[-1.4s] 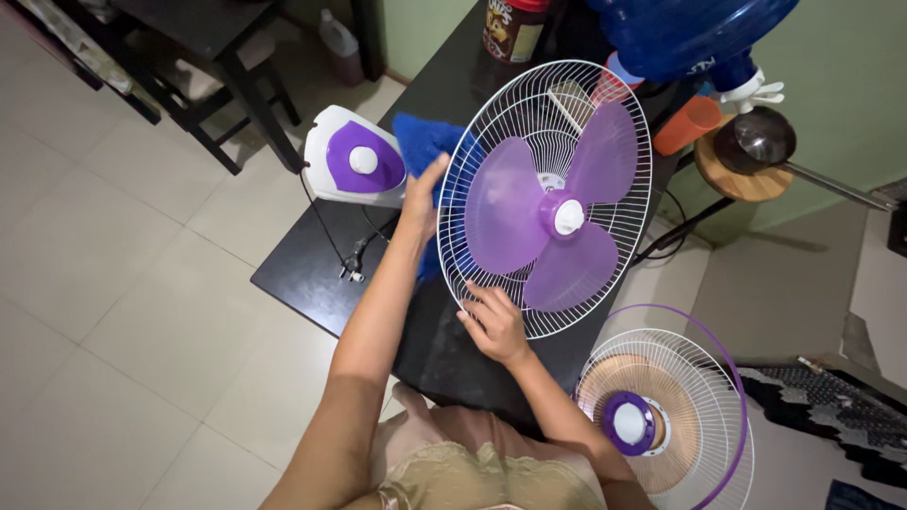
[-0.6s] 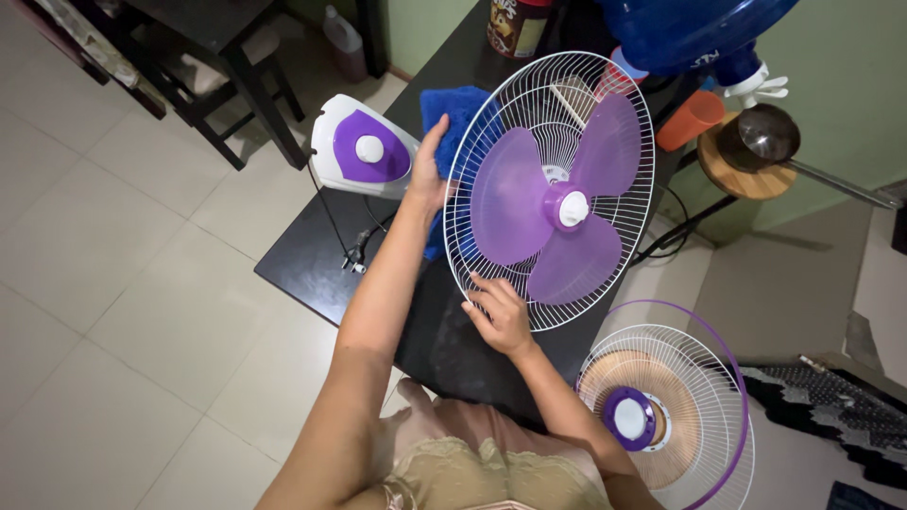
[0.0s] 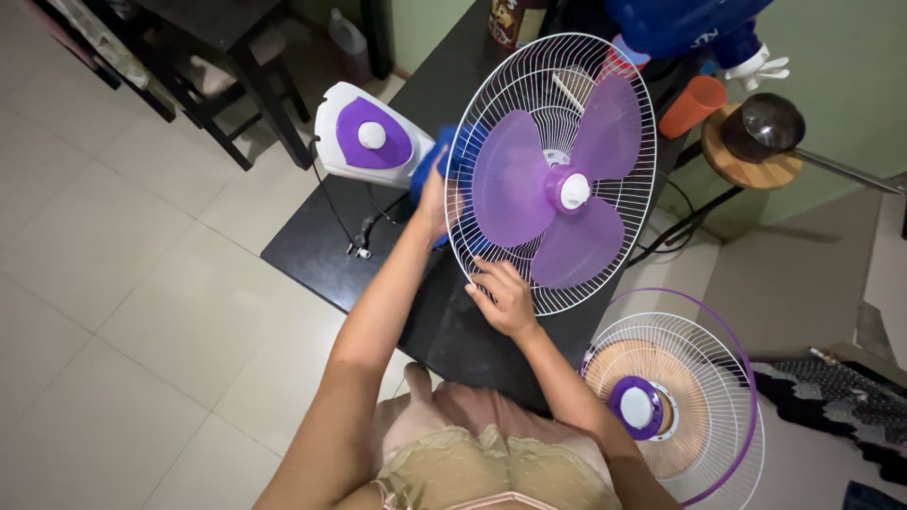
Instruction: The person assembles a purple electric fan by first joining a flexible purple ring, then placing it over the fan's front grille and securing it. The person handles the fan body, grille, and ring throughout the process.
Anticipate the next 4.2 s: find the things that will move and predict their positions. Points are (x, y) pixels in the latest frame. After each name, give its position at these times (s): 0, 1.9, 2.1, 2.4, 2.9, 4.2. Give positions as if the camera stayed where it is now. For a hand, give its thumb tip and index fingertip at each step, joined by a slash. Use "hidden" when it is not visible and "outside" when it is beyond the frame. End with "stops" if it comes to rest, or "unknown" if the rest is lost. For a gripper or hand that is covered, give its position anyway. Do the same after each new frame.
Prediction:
blue cleaning cloth: (445, 167) (472, 198) (445, 116) (463, 114) (490, 111) hidden
flexible purple plastic ring: (676, 394) (676, 394) (676, 394) (676, 394) (676, 394) (669, 339)
white front fan grille with purple hub: (656, 409) (656, 409) (656, 409) (656, 409) (656, 409) (659, 371)
left hand: (449, 147)/(478, 152) (499, 232)/(473, 173) (479, 133)/(459, 106) unknown
right hand: (469, 288)/(474, 276) (509, 247)/(515, 201) (507, 242)/(512, 208) (523, 261)/(514, 254) (581, 259)/(576, 248) (743, 405)/(743, 400)

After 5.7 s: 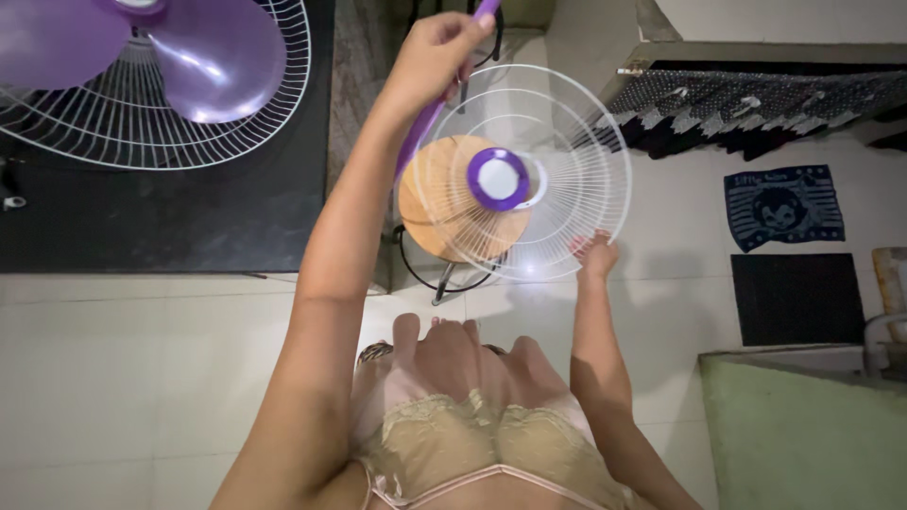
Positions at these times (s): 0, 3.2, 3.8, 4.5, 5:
flexible purple plastic ring: (432, 99) hidden hidden outside outside
white front fan grille with purple hub: (513, 176) (453, 153) (478, 199) stops
right hand: (602, 225)/(597, 223) (514, 196)/(514, 195) (356, 109)/(363, 86) (325, 119)/(325, 110) (336, 120)/(324, 119)

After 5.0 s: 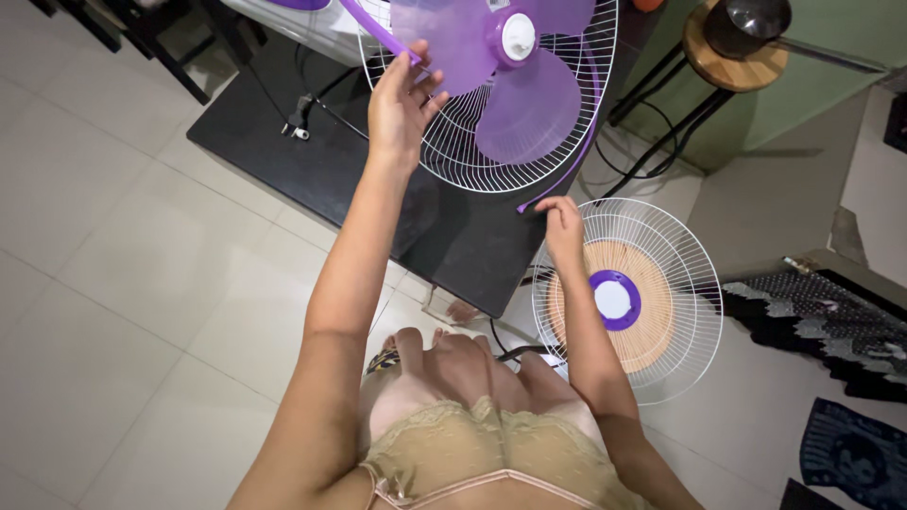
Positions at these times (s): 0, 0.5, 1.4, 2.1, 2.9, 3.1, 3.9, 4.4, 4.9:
flexible purple plastic ring: (482, 78) (501, 89) (541, 65) (455, 37) (285, 107) (262, 135) (219, 196) (222, 194) (251, 211)
left hand: (402, 58)/(424, 48) (459, 104)/(470, 93) (477, 73)/(486, 67) (401, 162)/(406, 153) (299, 237)/(312, 222) (282, 268)/(293, 254) (267, 332)/(276, 319) (275, 314)/(287, 297) (270, 306)/(301, 295)
right hand: (553, 209)/(544, 204) (548, 223)/(546, 213) (640, 200)/(630, 203) (524, 169)/(526, 163) (352, 239)/(354, 225) (319, 269)/(320, 249) (315, 306)/(311, 287) (308, 292)/(309, 287) (297, 291)/(307, 295)

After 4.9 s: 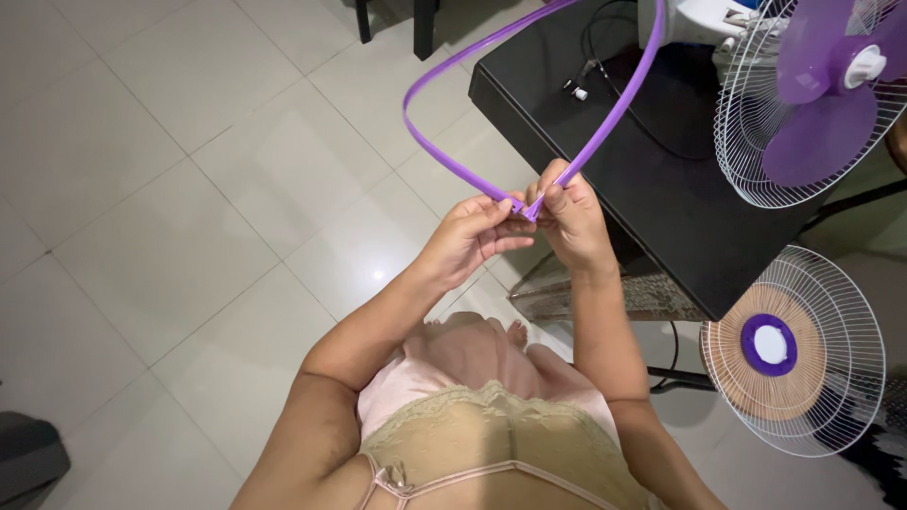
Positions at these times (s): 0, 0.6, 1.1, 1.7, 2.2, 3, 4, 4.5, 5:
flexible purple plastic ring: (531, 102) (435, 145) (425, 147) (451, 160) (471, 155) (352, 115) (393, 183) (417, 205) (453, 222)
left hand: (502, 200)/(525, 200) (510, 200)/(519, 189) (504, 195)/(509, 184) (476, 192)/(486, 180) (400, 198)/(415, 189) (416, 175)/(413, 169) (425, 147)/(429, 138) (430, 148)/(433, 142) (480, 177)/(486, 172)
right hand: (555, 188)/(547, 198) (568, 150)/(552, 187) (559, 145)/(544, 182) (535, 153)/(521, 180) (438, 179)/(444, 195) (450, 133)/(457, 165) (452, 145)/(447, 128) (498, 121)/(484, 105) (592, 148)/(599, 120)

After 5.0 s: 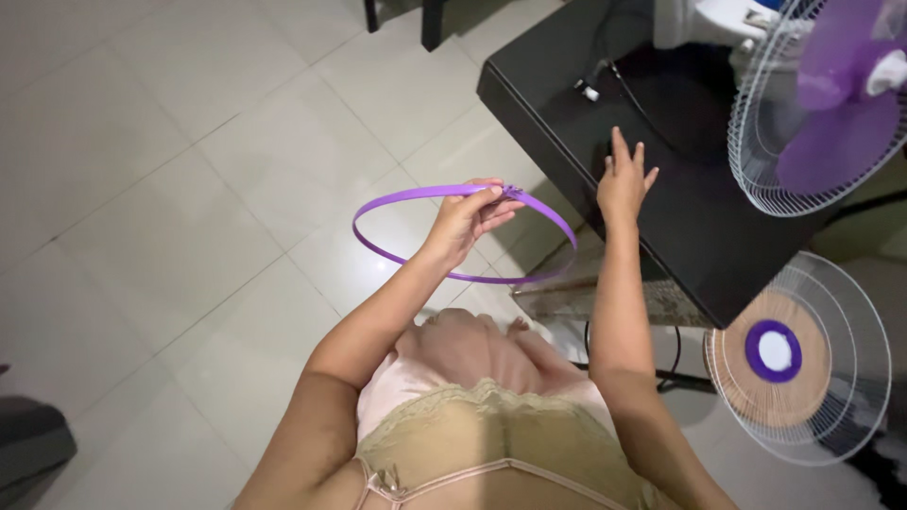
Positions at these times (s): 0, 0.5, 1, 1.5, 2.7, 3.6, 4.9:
flexible purple plastic ring: (465, 234) (487, 234) (501, 227) (511, 230) (476, 234) stops
small metal nut: hidden (603, 167) hidden hidden (547, 201) stops
left hand: (494, 189)/(499, 184) (532, 207)/(537, 201) (540, 194)/(545, 190) (545, 195)/(549, 189) (519, 199)/(522, 192) stops
right hand: (607, 158)/(614, 130) (611, 179)/(617, 165) (613, 164)/(615, 158) (604, 160)/(607, 154) (548, 204)/(549, 196) (544, 203)/(547, 192) (541, 206)/(549, 194)

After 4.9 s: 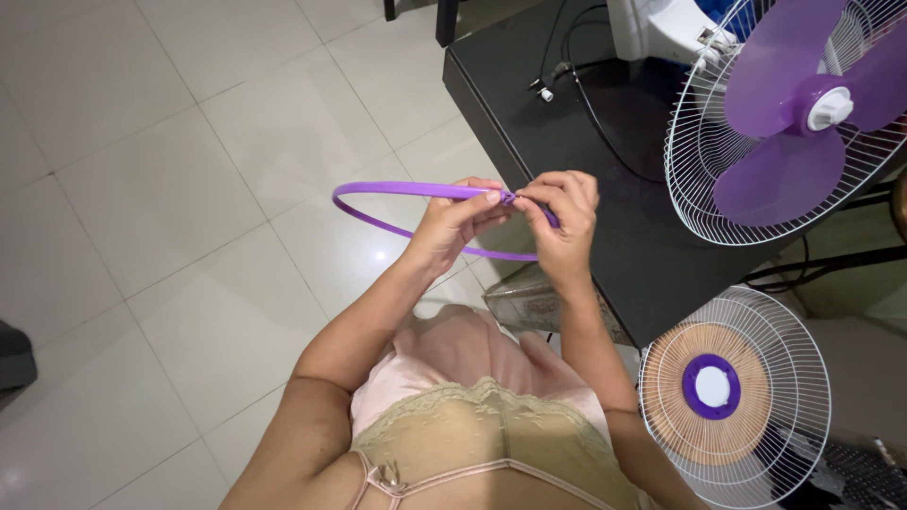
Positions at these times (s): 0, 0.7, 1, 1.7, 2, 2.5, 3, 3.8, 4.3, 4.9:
flexible purple plastic ring: (446, 221) (449, 221) (449, 222) (451, 222) (453, 220) (455, 227) (454, 220) (454, 220) (466, 213) (477, 230)
left hand: (490, 194)/(496, 187) (492, 193)/(497, 186) (492, 193)/(498, 186) (493, 195)/(500, 186) (492, 194)/(500, 187) (489, 192)/(498, 188) (490, 193)/(499, 188) (490, 191)/(500, 187) (494, 198)/(480, 192) (511, 207)/(498, 192)

